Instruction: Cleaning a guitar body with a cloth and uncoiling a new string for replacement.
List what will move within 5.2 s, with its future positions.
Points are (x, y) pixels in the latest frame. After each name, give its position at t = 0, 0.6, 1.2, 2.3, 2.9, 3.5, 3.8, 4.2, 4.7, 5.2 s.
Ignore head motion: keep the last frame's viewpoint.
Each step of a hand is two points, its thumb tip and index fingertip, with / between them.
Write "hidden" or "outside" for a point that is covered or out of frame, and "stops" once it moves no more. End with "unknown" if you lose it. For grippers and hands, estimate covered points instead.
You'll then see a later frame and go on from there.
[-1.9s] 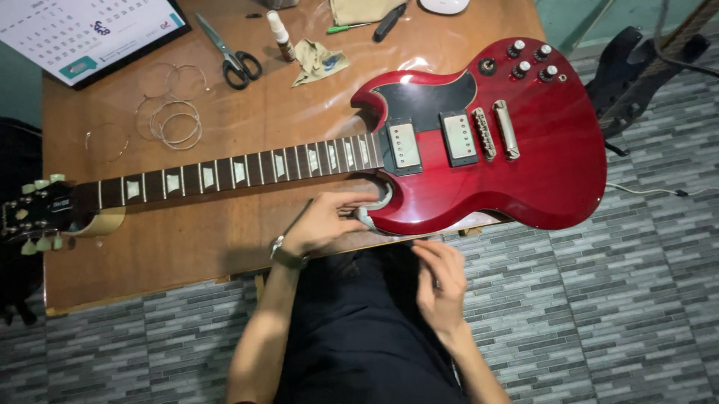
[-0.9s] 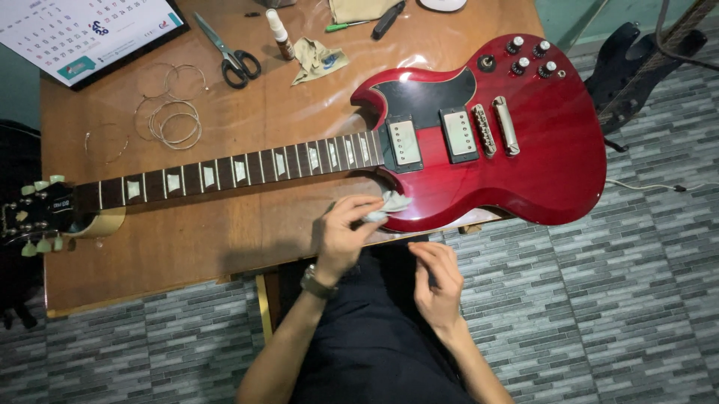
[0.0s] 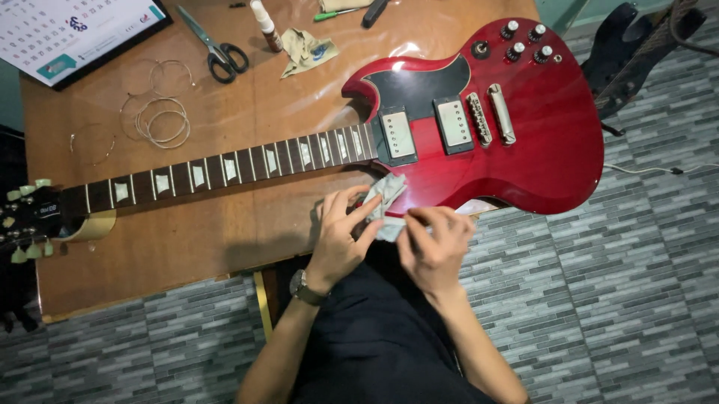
small light gray cleaning cloth: (385, 205) (371, 198) (484, 181) (515, 170) (575, 164) (581, 181) (572, 132) (550, 99) (499, 69) (468, 62)
left hand: (381, 222)/(381, 195) (346, 220)/(350, 194) (349, 220)/(355, 209) (358, 212)/(361, 198) (366, 213)/(369, 202) (371, 216)/(370, 202) stops
right hand: (410, 224)/(405, 219) (377, 219)/(362, 207) (471, 204)/(477, 189) (479, 197)/(491, 166) (579, 160)/(611, 143) (587, 174)/(614, 153) (577, 129)/(603, 108) (555, 91)/(579, 67) (509, 68)/(502, 56) (485, 75)/(468, 72)

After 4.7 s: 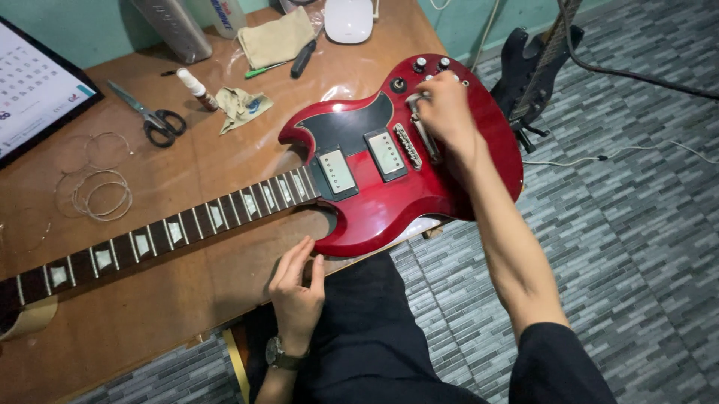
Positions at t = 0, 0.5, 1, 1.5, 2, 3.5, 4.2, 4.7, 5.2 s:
small light gray cleaning cloth: (415, 101) (387, 99) (377, 100) (368, 101) (355, 100) (287, 131) (298, 153) (326, 162) (378, 183)
left hand: (318, 257)/(314, 240) (318, 258)/(311, 240) (317, 255)/(315, 239) (317, 257)/(314, 241) (315, 256)/(314, 240) (316, 258)/(313, 240) (315, 257)/(312, 240) (317, 257)/(313, 240) (345, 216)/(325, 196)
right hand: (423, 99)/(415, 90) (404, 108)/(388, 107) (383, 112)/(375, 112) (380, 108)/(372, 95) (367, 110)/(357, 97) (295, 130)/(293, 131) (310, 172)/(308, 169) (326, 185)/(319, 184) (387, 190)/(378, 187)

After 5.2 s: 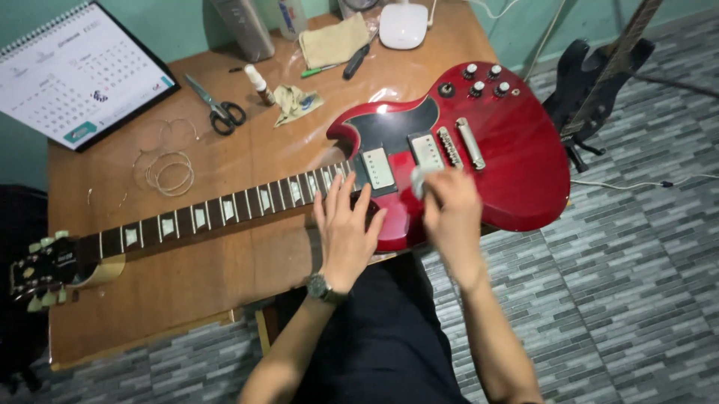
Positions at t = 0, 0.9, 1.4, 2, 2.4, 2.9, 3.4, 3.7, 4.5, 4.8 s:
small light gray cleaning cloth: (420, 180) (402, 154) (408, 158) (404, 172) (404, 150) (394, 149) (409, 135) (407, 156) (406, 146) (398, 154)
left hand: (385, 208)/(368, 187) (390, 183)/(365, 164) stops
right hand: (428, 187)/(420, 183) (404, 172)/(403, 169) (407, 165)/(408, 165) (407, 192)/(407, 185) (407, 157)/(408, 152) (396, 153)/(400, 154) (394, 160)/(392, 163) (406, 182)/(398, 182) (410, 155)/(410, 158) (396, 168)/(395, 170)

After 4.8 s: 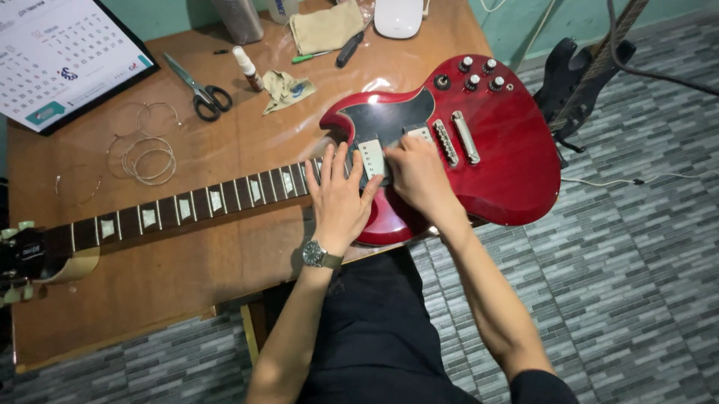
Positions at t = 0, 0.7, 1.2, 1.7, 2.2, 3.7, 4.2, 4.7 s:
small light gray cleaning cloth: (393, 147) (452, 162) (427, 137) (457, 107) (463, 94) (474, 121) (487, 140) (465, 109)
right hand: (391, 162)/(390, 164) (445, 176)/(443, 170) (424, 155)/(421, 151) (460, 111)/(456, 106) (446, 117)/(447, 109) (457, 136)/(466, 126) (472, 156)/(481, 150) (454, 123)/(461, 109)

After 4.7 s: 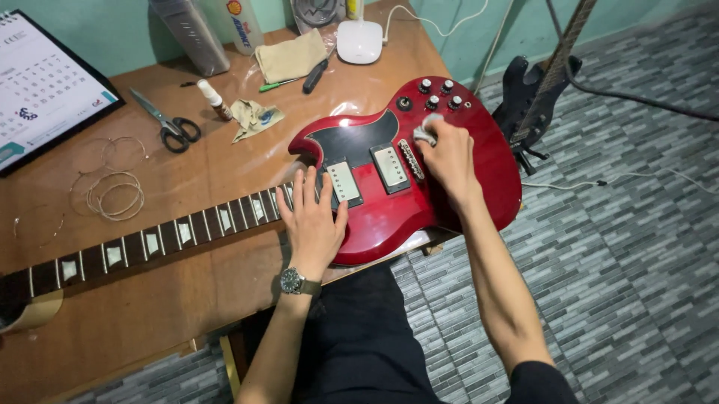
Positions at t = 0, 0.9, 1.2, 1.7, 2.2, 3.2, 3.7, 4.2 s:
small light gray cleaning cloth: (427, 129) (429, 145) (446, 129) (432, 133) (435, 133) (440, 145) (446, 154) (434, 139)
left hand: (344, 202)/(328, 177) (345, 201)/(328, 176) (345, 202)/(329, 177) (345, 202)/(329, 177) (345, 202)/(329, 177) (345, 201)/(329, 176) (344, 201)/(328, 176) (364, 188)/(352, 163)
right hand: (418, 142)/(424, 129) (424, 157)/(429, 145) (443, 135)/(448, 127) (432, 137)/(436, 132) (439, 150)/(429, 145) (442, 163)/(438, 150) (449, 174)/(442, 158) (435, 149)/(436, 134)

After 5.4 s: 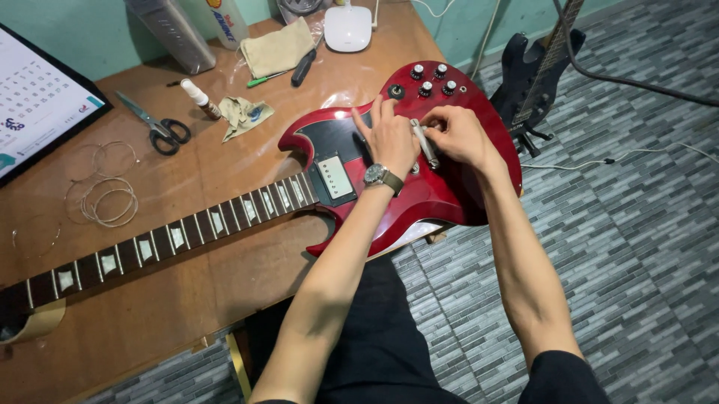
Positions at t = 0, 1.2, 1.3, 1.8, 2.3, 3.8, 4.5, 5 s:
small light gray cleaning cloth: (425, 130) (422, 123) (427, 124) (424, 127) (423, 124) (441, 128) (361, 238) (447, 171)
left hand: (409, 137)/(410, 133) (405, 131)/(402, 117) (406, 131)/(401, 116) (413, 143)/(408, 132) (406, 133)/(402, 119) (382, 145)/(382, 139) (306, 247)/(305, 238) (317, 251)/(318, 244)
right hand: (424, 134)/(420, 122) (428, 136)/(422, 124) (430, 139)/(425, 129) (437, 148)/(427, 129) (431, 134)/(426, 126) (458, 133)/(457, 126) (372, 238)/(370, 223) (460, 176)/(460, 175)

